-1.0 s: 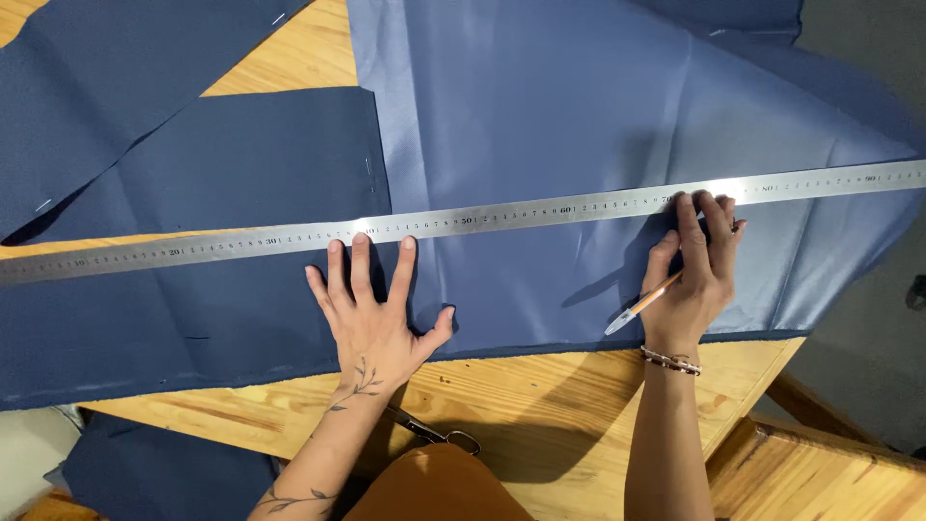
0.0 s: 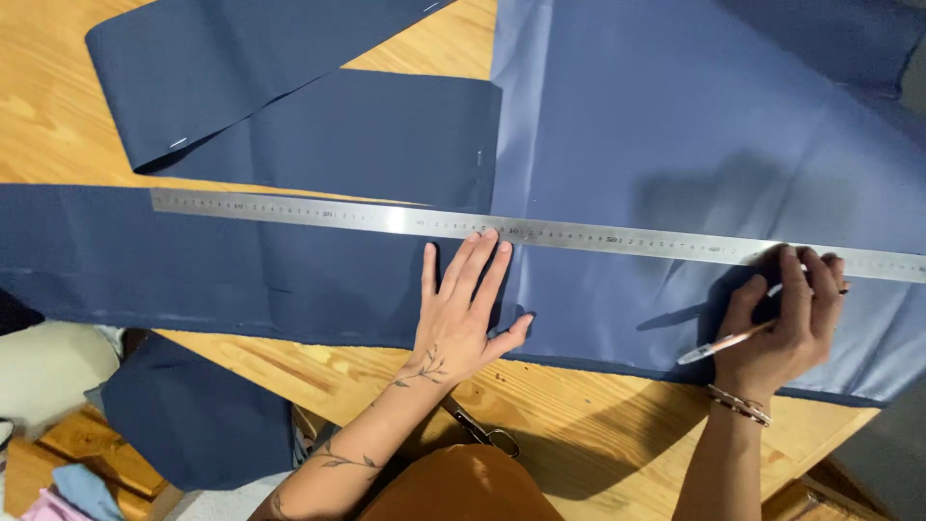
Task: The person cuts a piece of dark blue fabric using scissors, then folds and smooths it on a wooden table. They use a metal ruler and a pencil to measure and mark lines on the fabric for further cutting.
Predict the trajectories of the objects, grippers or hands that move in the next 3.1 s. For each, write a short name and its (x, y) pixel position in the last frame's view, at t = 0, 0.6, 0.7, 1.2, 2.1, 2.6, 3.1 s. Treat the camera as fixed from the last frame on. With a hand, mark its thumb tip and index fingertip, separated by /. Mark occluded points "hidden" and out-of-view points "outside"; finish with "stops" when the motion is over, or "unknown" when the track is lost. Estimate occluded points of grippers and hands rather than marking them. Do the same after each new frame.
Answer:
long metal ruler: (579, 237) (552, 233) (549, 234) (536, 231) (647, 252) (618, 252) (571, 233)
orange and white pen: (731, 342) (727, 342) (728, 343) (727, 339) (713, 345) (682, 345) (591, 326)
large shiny blue fabric: (694, 188) (694, 188) (694, 188) (694, 188) (694, 188) (662, 191) (601, 180)
long dark blue fabric strip: (231, 268) (231, 268) (231, 268) (231, 268) (231, 268) (213, 265) (181, 225)
folded pinned dark blue fabric strip: (289, 94) (289, 94) (289, 94) (289, 94) (289, 94) (283, 81) (212, 41)
left hand: (530, 314)/(507, 246) (510, 301)/(482, 240) (510, 303)/(480, 241) (506, 300)/(471, 237) (476, 278)/(455, 220) (249, 209)/(192, 152) (171, 167)/(113, 103)
right hand: (769, 274)/(787, 251) (758, 280)/(785, 251) (754, 280)/(783, 251) (757, 280)/(784, 251) (744, 277)/(767, 251) (705, 286)/(732, 250) (617, 266)/(642, 230)

